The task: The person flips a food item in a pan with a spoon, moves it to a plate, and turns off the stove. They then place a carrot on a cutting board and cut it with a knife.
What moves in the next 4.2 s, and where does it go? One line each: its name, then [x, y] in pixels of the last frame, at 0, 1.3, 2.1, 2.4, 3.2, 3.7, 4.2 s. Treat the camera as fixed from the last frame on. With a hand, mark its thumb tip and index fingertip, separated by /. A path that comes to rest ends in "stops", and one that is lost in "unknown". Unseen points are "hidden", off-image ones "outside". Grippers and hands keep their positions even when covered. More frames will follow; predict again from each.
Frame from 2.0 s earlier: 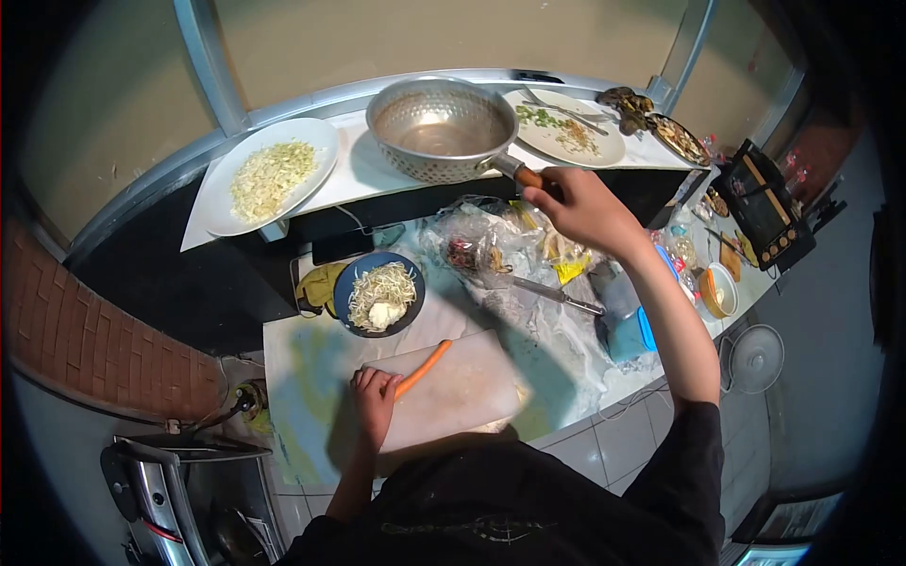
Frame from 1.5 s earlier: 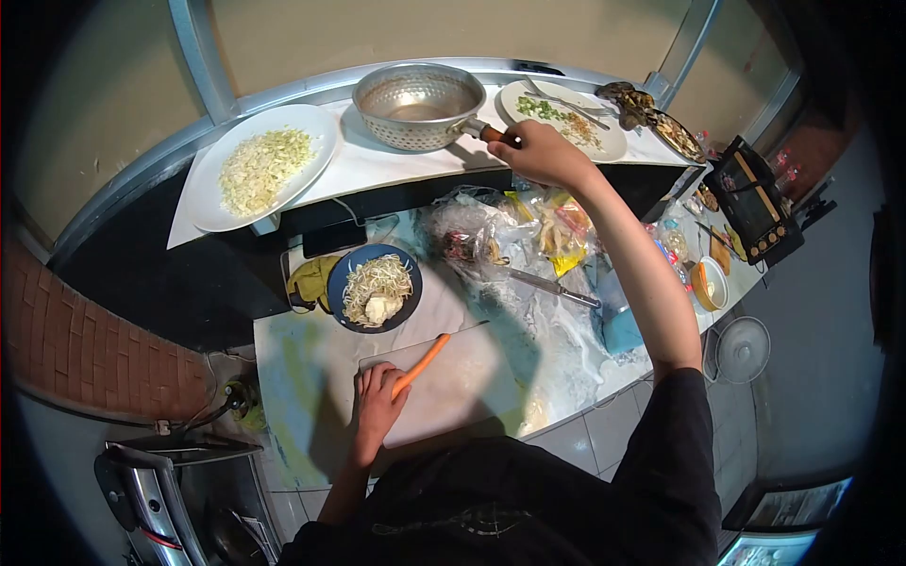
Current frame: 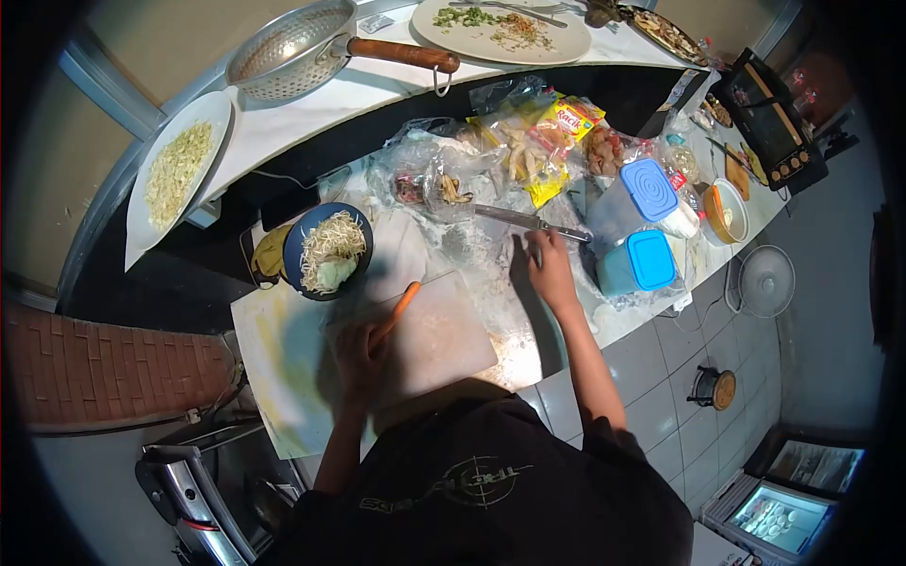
orange carrot: [396, 313] [406, 334] [404, 330] [403, 331] [401, 333] [404, 330] [409, 331]
long kitchen knife: [529, 222] [440, 357] [407, 377] [420, 373] [409, 375] [422, 362] [437, 351]
left hand: [385, 334]/[374, 326] [386, 360]/[377, 346] stops
right hand: [531, 249]/[531, 232] [466, 389]/[475, 386] [423, 413]/[432, 402] [431, 409]/[437, 401] [424, 413]/[427, 405] [438, 400]/[440, 388] [450, 387]/[454, 377]

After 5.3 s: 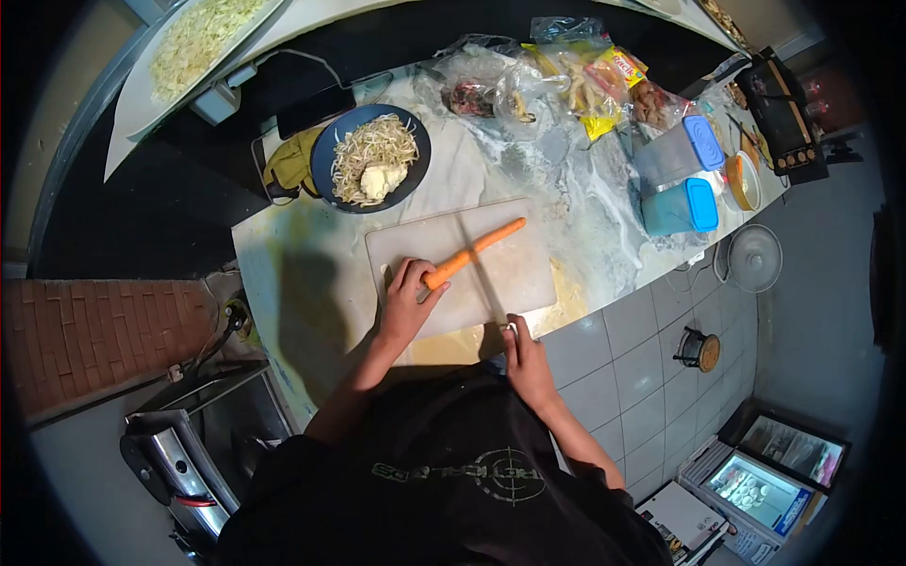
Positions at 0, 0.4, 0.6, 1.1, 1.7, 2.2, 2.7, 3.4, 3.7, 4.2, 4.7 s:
long kitchen knife: [488, 287] [480, 296] [508, 276] [494, 281] [489, 281] [509, 280] [496, 281] [495, 283] [476, 298] [495, 284] [508, 274]
right hand: [507, 329]/[507, 317] [503, 336]/[505, 324] [520, 318]/[520, 307] [515, 321]/[516, 307] [508, 317]/[509, 306] [516, 312]/[518, 302] [516, 311]/[506, 310] [513, 318]/[504, 316] [500, 332]/[499, 323] [513, 322]/[513, 313] [521, 317]/[523, 307]

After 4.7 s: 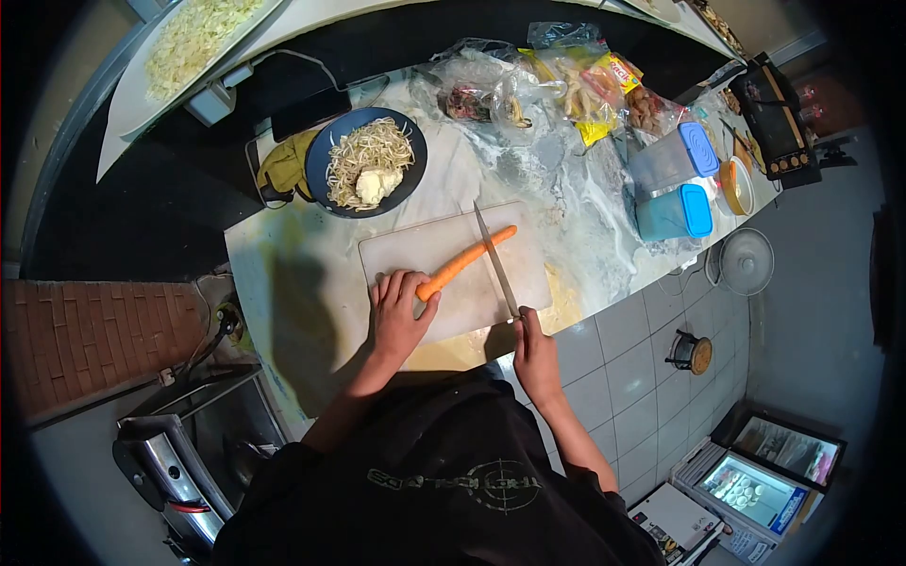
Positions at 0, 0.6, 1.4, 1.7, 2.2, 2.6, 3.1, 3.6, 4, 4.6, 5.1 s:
long kitchen knife: [504, 280] [482, 295] [461, 307] [522, 271] [465, 300] [511, 275] [521, 272] [511, 280] [506, 280] [504, 283] [497, 285]
right hand: [517, 322]/[519, 313] [508, 329]/[508, 320] [491, 337]/[491, 327] [535, 307]/[537, 297] [496, 327]/[496, 317] [528, 307]/[528, 299] [533, 306]/[534, 298] [527, 311]/[526, 307] [520, 316]/[520, 310] [521, 317]/[523, 308] [515, 318]/[515, 312]

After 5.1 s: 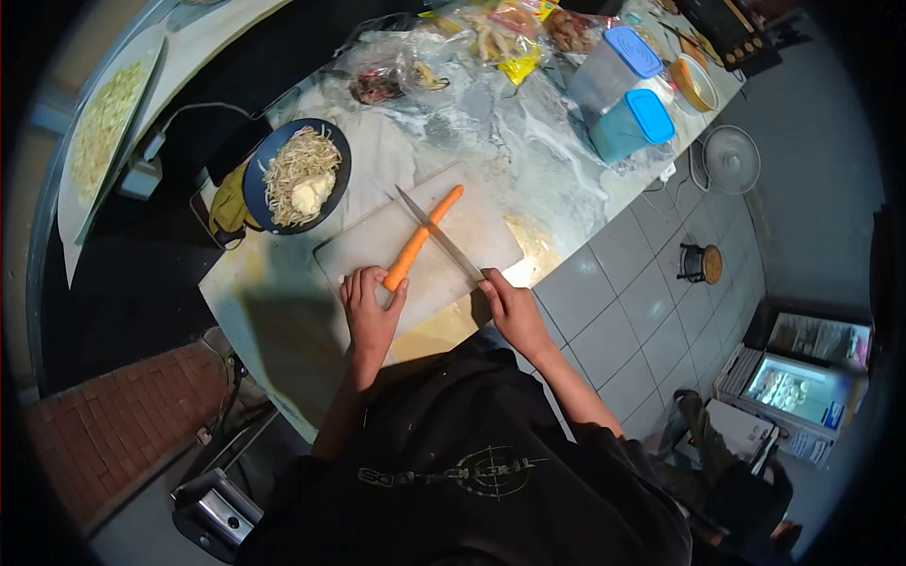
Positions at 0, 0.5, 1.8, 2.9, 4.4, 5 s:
long kitchen knife: [456, 253] [463, 259] [474, 259] [480, 251] [496, 245] [458, 264]
right hand: [483, 281]/[484, 275] [492, 293]/[491, 286] [504, 291]/[505, 283] [511, 284]/[511, 274] [518, 277]/[520, 270] [500, 284]/[499, 273]

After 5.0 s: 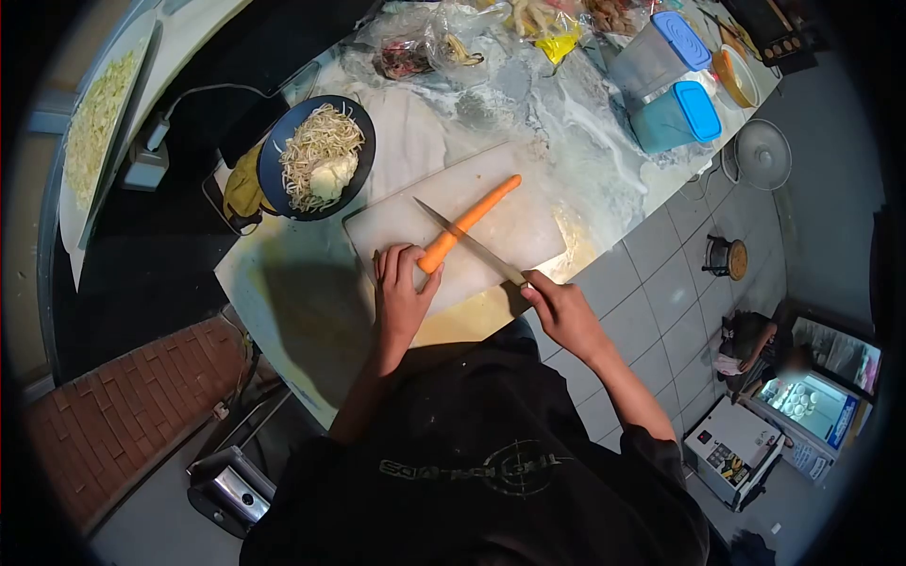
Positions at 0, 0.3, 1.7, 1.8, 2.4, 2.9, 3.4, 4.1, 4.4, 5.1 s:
long kitchen knife: [490, 258] [520, 232] [508, 245] [527, 226] [506, 243] [524, 233] [507, 251] [535, 214] [537, 215] [508, 245]
left hand: [437, 263]/[422, 252] [437, 263]/[423, 251] [436, 271]/[427, 258] [441, 272]/[432, 259] [435, 271]/[435, 262] [434, 271]/[436, 264] [434, 270]/[434, 263] stops
right hand: [533, 282]/[532, 269] [545, 267]/[546, 257] [537, 279]/[539, 268] [548, 269]/[551, 257] [535, 284]/[538, 271] [556, 270]/[560, 264] [542, 280]/[543, 270] [557, 256]/[561, 249] [555, 257]/[558, 249] [536, 278]/[538, 268]

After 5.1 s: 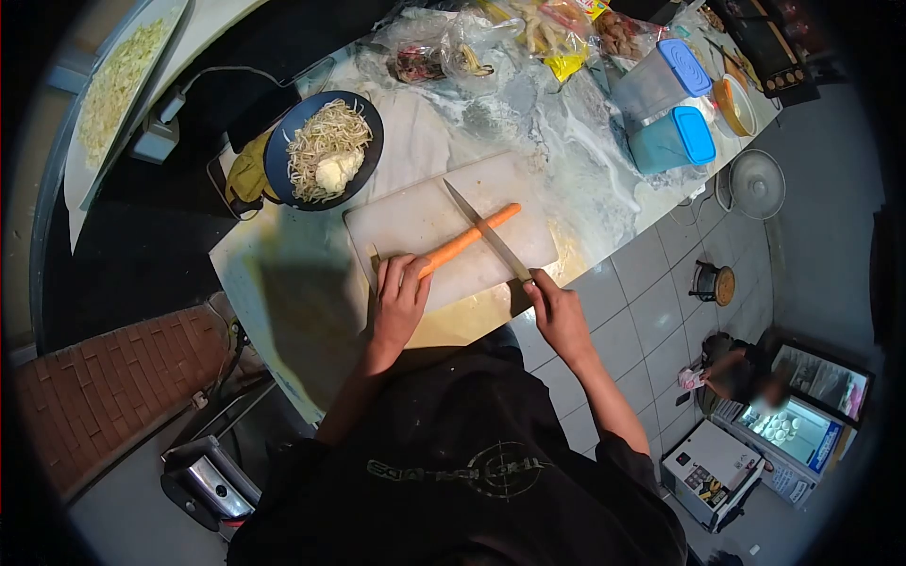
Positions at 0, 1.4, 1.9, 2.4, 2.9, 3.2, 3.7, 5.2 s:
orange carrot: [469, 238] [465, 237] [466, 234] [465, 234] [463, 239] [460, 235] [461, 231] [451, 227]
long kitchen knife: [503, 250] [519, 237] [506, 243] [491, 252] [489, 258] [496, 253] [500, 248] [520, 220]
left hand: [426, 272]/[426, 259] [427, 264]/[423, 255] [423, 263]/[420, 255] [420, 260]/[419, 255] [433, 267]/[423, 254] [430, 265]/[417, 257] [426, 260]/[417, 261] [407, 244]/[401, 252]
right hand: [527, 284]/[530, 275] [538, 276]/[540, 270] [520, 281]/[524, 275] [517, 290]/[520, 281] [510, 298]/[512, 287] [513, 296]/[515, 287] [512, 286]/[515, 278] [537, 264]/[538, 257]

